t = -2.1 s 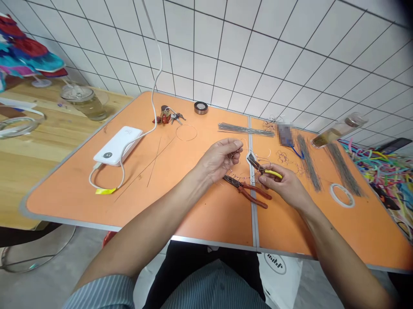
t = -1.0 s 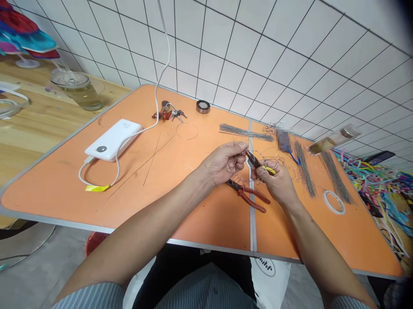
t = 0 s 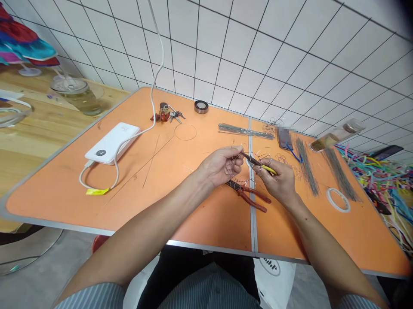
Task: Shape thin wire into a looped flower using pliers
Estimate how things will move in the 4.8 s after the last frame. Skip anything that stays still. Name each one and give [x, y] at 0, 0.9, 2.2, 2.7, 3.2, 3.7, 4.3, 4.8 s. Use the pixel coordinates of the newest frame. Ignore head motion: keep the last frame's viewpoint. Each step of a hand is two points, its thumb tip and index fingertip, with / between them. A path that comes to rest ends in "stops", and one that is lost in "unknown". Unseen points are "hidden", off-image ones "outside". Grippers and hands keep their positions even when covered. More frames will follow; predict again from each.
looped thin wire flower: [241, 168] [244, 171] [244, 177] [243, 178] [245, 177] [244, 177] [246, 180] [247, 181]
left hand: [243, 148]/[239, 152] [247, 148]/[241, 153] [247, 154]/[243, 159] [246, 157]/[242, 160] [245, 154]/[242, 158] [248, 155]/[242, 159] [247, 159]/[245, 161] [248, 158]/[246, 160]
right hand: [254, 166]/[254, 170] [260, 167]/[257, 164] [257, 170]/[257, 170] [262, 167]/[261, 168] [267, 164]/[261, 162] [259, 169]/[261, 160] [256, 172]/[260, 163] [257, 171]/[258, 164]

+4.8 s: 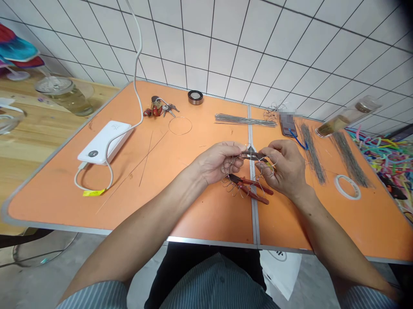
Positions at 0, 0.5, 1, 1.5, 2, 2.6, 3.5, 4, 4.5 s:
yellow-handled pliers: [261, 158] [262, 158] [262, 160] [262, 162] [263, 163] [263, 165] [282, 176] [296, 188] [296, 188]
looped thin wire flower: [245, 173] [246, 175] [246, 176] [246, 178] [246, 180] [246, 182] [246, 167] [247, 169] [248, 171]
left hand: [246, 149]/[242, 152] [247, 150]/[243, 154] [248, 152]/[243, 154] [247, 156]/[242, 157] [250, 155]/[244, 159] [252, 158]/[245, 161] [248, 145]/[240, 150] [252, 153]/[244, 156] [253, 157]/[246, 159]
right hand: [256, 162]/[258, 154] [259, 162]/[258, 156] [259, 164]/[260, 158] [260, 166]/[260, 160] [258, 167]/[260, 161] [258, 169]/[262, 162] [277, 174]/[279, 174] [258, 154]/[256, 157] [257, 158]/[256, 162]

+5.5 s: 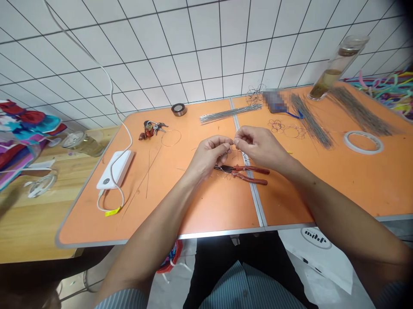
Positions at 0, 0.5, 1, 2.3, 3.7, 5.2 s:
left hand: [233, 145]/[232, 145] [234, 145]/[229, 149] [234, 145]/[229, 148] [235, 143]/[228, 147] [230, 136]/[226, 142] [222, 131]/[217, 138]
right hand: [235, 141]/[237, 146] [233, 142]/[235, 148] [231, 153]/[234, 147] [228, 151]/[233, 149] [230, 151]/[232, 149] [236, 130]/[235, 140]

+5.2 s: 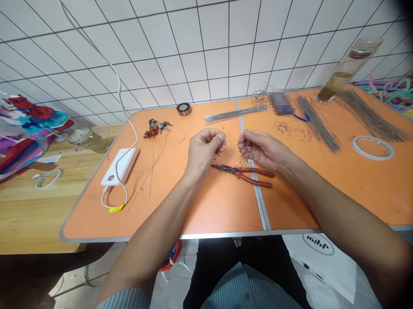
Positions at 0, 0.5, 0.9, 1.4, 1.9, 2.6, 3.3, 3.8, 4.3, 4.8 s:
looped thin wire flower: [234, 154] [236, 154] [237, 155] [237, 156] [236, 155] [236, 156] [237, 158] [236, 162] [237, 163] [236, 157]
left hand: [229, 132]/[223, 139] [231, 131]/[225, 138] [234, 132]/[227, 140] [234, 134]/[227, 141] [223, 121]/[229, 138] [233, 132]/[227, 140] [235, 138]/[228, 140] [239, 144]/[231, 146] stops
right hand: [243, 131]/[241, 141] [235, 147]/[236, 150] [232, 151]/[234, 152] [230, 152]/[234, 153] [231, 149]/[233, 152] [229, 152]/[234, 153] [230, 153]/[234, 153] [236, 152]/[237, 153] [235, 149]/[238, 149] [238, 137]/[240, 151]

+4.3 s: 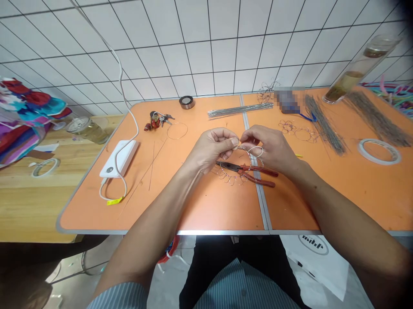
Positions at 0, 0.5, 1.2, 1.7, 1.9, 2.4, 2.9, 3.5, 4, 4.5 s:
left hand: [245, 140]/[235, 142] [246, 139]/[237, 141] [248, 140]/[238, 144] [241, 141]/[234, 143] [240, 139]/[234, 143] [237, 138]/[232, 141] [237, 140]/[233, 144] [235, 137]/[230, 142] [238, 140]/[233, 143] [237, 141]/[235, 144]
right hand: [240, 146]/[242, 146] [244, 134]/[244, 148] [235, 150]/[241, 149] [236, 147]/[239, 151] [237, 147]/[238, 150] [239, 147]/[237, 148] [241, 148]/[238, 152] [236, 149]/[235, 149] [241, 147]/[237, 150] [240, 148]/[239, 150]

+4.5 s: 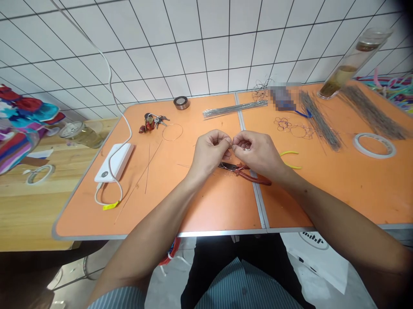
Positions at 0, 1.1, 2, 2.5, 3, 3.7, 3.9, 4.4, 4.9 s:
right hand: [235, 148]/[234, 149] [236, 146]/[235, 150] [235, 143]/[234, 144] [237, 143]/[236, 145] [234, 143]/[234, 148] [237, 136]/[236, 142] [234, 140]/[236, 147] [233, 148]/[234, 150] [232, 151]/[235, 151]

